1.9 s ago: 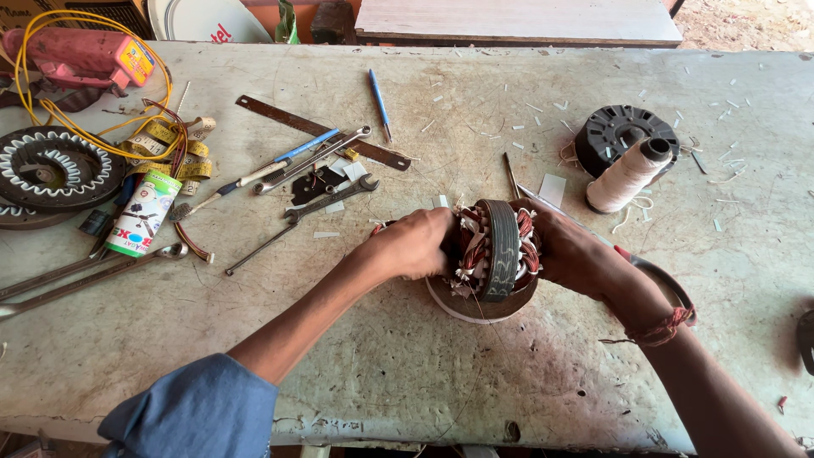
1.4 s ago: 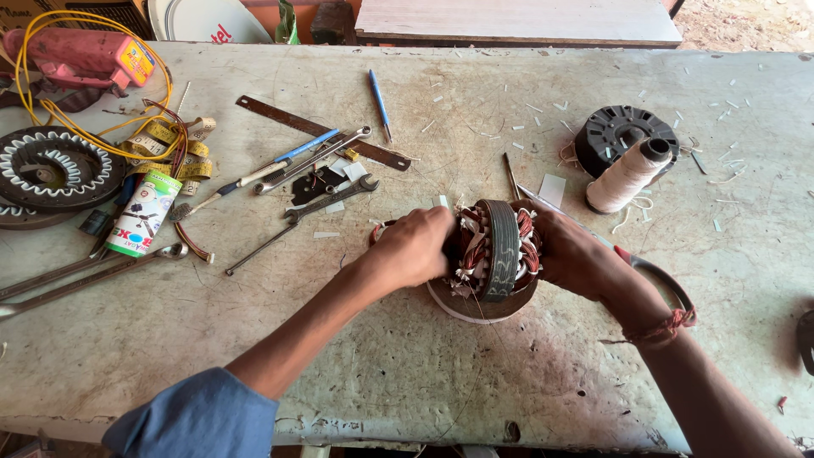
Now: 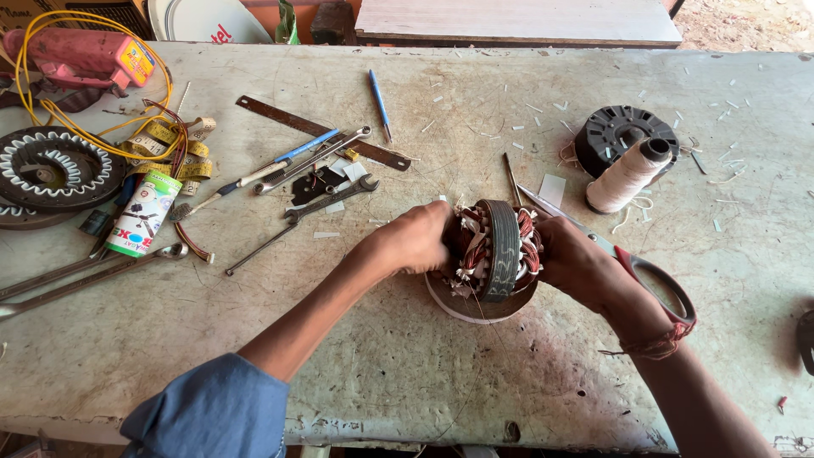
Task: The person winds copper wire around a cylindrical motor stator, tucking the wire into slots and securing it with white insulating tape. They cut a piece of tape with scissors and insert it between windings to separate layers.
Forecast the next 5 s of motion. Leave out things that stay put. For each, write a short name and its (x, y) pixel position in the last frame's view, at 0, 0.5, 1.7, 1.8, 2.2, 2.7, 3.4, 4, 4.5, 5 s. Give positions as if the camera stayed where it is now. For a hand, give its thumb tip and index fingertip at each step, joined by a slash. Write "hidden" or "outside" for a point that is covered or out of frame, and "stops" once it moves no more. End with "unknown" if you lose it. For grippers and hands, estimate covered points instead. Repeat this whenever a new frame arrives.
copper wire coil loop: (378, 236) (379, 238) (397, 235) (399, 235) (392, 229) (392, 230) (392, 230) (405, 234) (407, 252) (425, 247)
left hand: (427, 242)/(415, 245) (430, 258)/(434, 239) (448, 285)/(450, 277) (450, 283)/(449, 278) (433, 267)/(431, 248) (429, 273)/(428, 264) (436, 274)/(431, 259) (442, 277)/(443, 271) (433, 291)/(410, 289) (442, 271)/(418, 281)
right hand: (505, 268)/(501, 252) (509, 256)/(498, 217) (520, 279)/(513, 278) (520, 282)/(513, 274) (517, 281)/(515, 259) (525, 301)/(506, 269) (494, 321)/(498, 255) (497, 324)/(491, 260) (500, 327)/(499, 233) (502, 322)/(488, 256)

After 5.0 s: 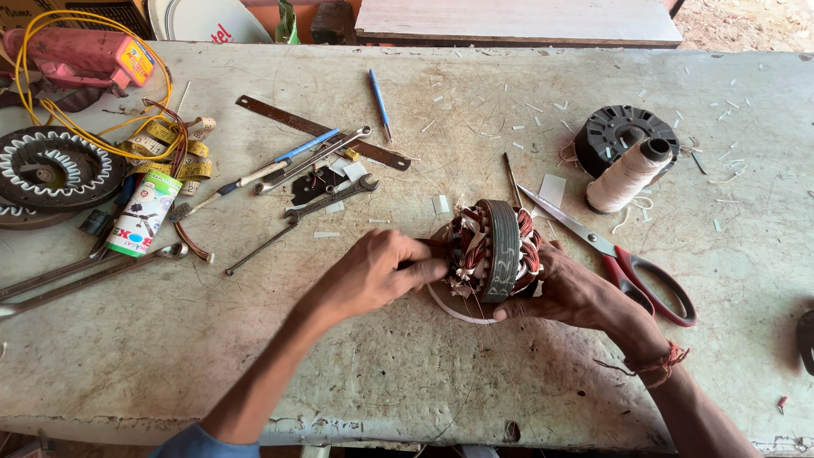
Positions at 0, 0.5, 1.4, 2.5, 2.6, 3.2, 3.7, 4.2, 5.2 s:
copper wire coil loop: (425, 247) (415, 246) (410, 257) (409, 266) (409, 268) (411, 260) (413, 262) (413, 266) (420, 267)
left hand: (442, 271)/(418, 280) (429, 275)/(430, 270) (381, 248)/(370, 243) (376, 255)/(369, 258) (375, 257)/(373, 260) (380, 242)/(386, 239) (388, 242)/(390, 236) (406, 247)/(405, 237) (418, 254)/(430, 229)
right hand: (502, 322)/(488, 256) (506, 316)/(489, 250) (507, 308)/(497, 252) stops

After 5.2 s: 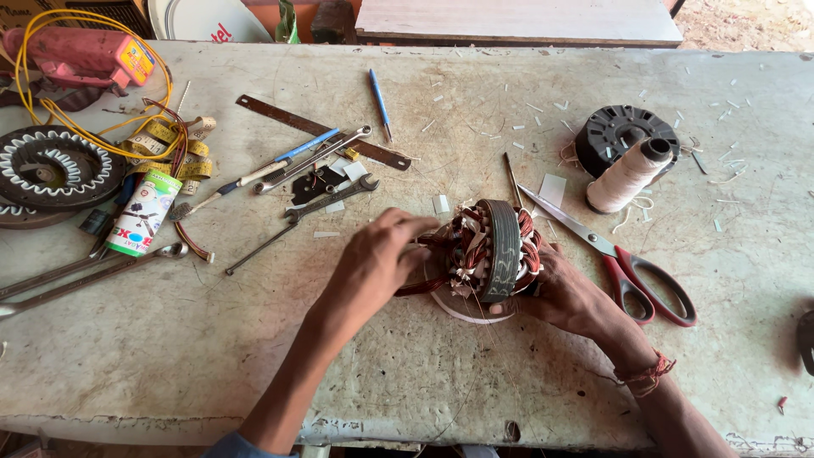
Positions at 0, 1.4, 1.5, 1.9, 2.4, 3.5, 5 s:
copper wire coil loop: (420, 267) (405, 265) (404, 263) (409, 267) (388, 248) (382, 234) (430, 247)
left hand: (418, 253)/(430, 229) (411, 211)/(410, 192) (413, 210)/(402, 197) (395, 235)/(403, 221) (443, 288)/(446, 277) (419, 280)/(416, 274) (364, 198)/(408, 217)
right hand: (506, 308)/(497, 253) (505, 309)/(495, 261) (506, 305)/(493, 264) (503, 309)/(494, 268) (501, 311)/(492, 271) (497, 312)/(494, 262) (501, 303)/(489, 261)

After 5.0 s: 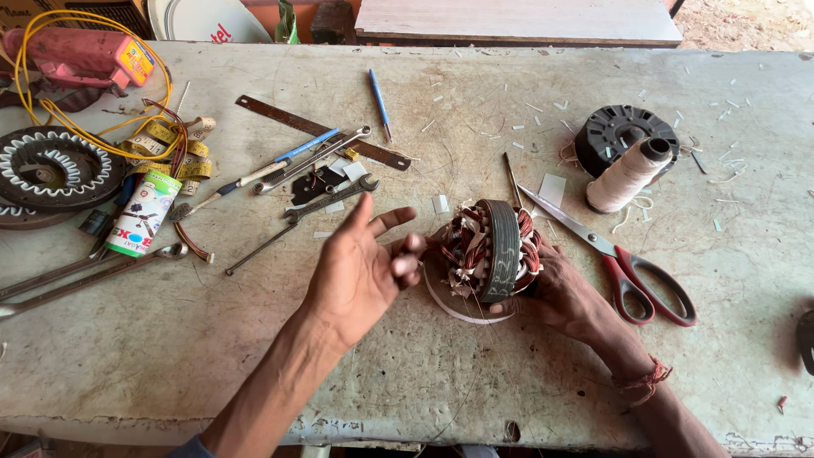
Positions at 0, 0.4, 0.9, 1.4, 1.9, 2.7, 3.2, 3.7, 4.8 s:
copper wire coil loop: (430, 247) (435, 249) (411, 258) (424, 267) (431, 263) (438, 243) (431, 259) (435, 257) (446, 226)
left hand: (364, 198)/(408, 217) (406, 202)/(416, 210) (394, 232)/(405, 230) (424, 268)/(423, 234) (418, 256)/(423, 250) (412, 243)/(424, 232) (420, 283)/(422, 255) (440, 288)/(436, 269) (423, 258)/(437, 261)
right hand: (501, 303)/(489, 261) (503, 301)/(491, 259) (495, 311)/(486, 270) (500, 306)/(491, 268) (506, 301)/(492, 269) (490, 311)/(491, 282) (487, 316)/(490, 281) (488, 313)/(489, 281) (483, 316)/(482, 271)

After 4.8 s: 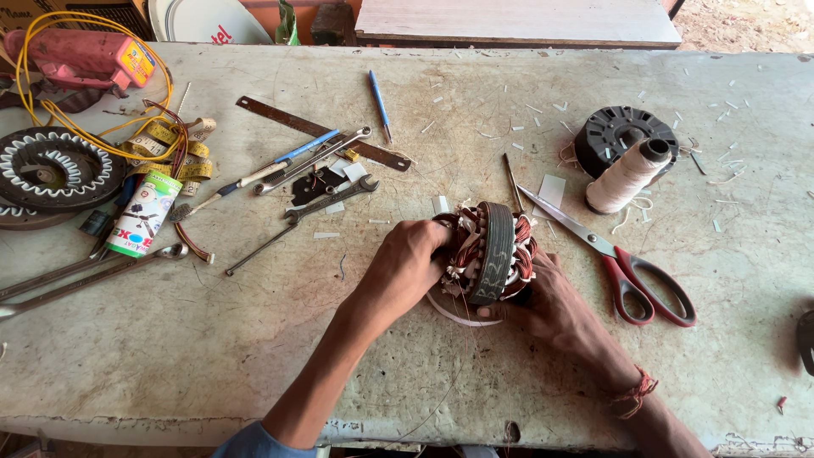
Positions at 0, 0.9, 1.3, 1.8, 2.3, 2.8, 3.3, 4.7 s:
left hand: (423, 259)/(437, 262) (426, 237)/(441, 241) (429, 266)/(448, 242) (436, 269)/(459, 257) (434, 251)/(447, 224) (424, 264)/(431, 264) (430, 250)/(439, 239) (442, 258)/(432, 228)
right hand: (483, 317)/(482, 271) (496, 330)/(499, 242) (488, 322)/(487, 257) (492, 319)/(488, 262) (501, 317)/(494, 251) (510, 326)/(502, 293) (504, 329)/(489, 275) (488, 318)/(487, 270)

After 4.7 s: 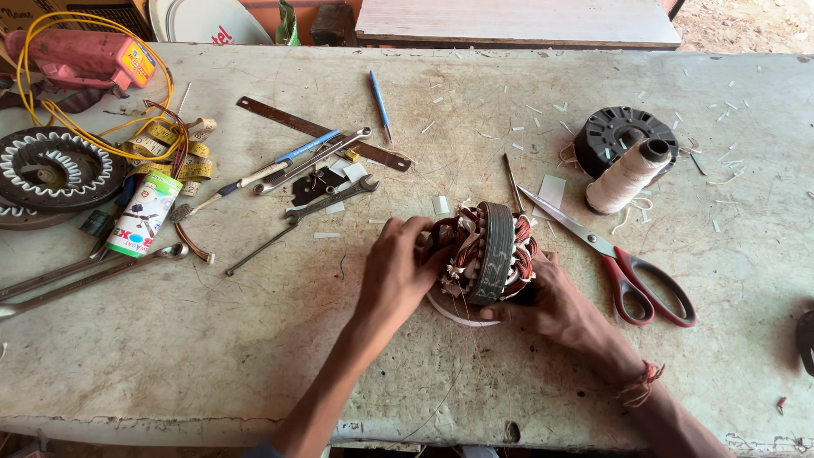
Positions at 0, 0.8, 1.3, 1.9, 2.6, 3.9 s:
motor stator with copper windings: (491, 252) (491, 252) (491, 252) (491, 252) (491, 253) (483, 220)
copper wire coil loop: (444, 234) (448, 234) (450, 236) (450, 236) (450, 237) (448, 209)
round brown base with white rim: (471, 304) (471, 304) (471, 304) (471, 304) (471, 304) (471, 272)
left hand: (442, 259)/(432, 228) (448, 248)/(454, 217) (454, 250)/(451, 213) (451, 255)/(448, 212) (457, 246)/(451, 215) (433, 239)/(449, 228)
right hand: (488, 318)/(487, 271) (519, 303)/(507, 293) (521, 300)/(524, 274) (521, 284)/(498, 258) (507, 284)/(508, 272) (499, 244)/(490, 234)

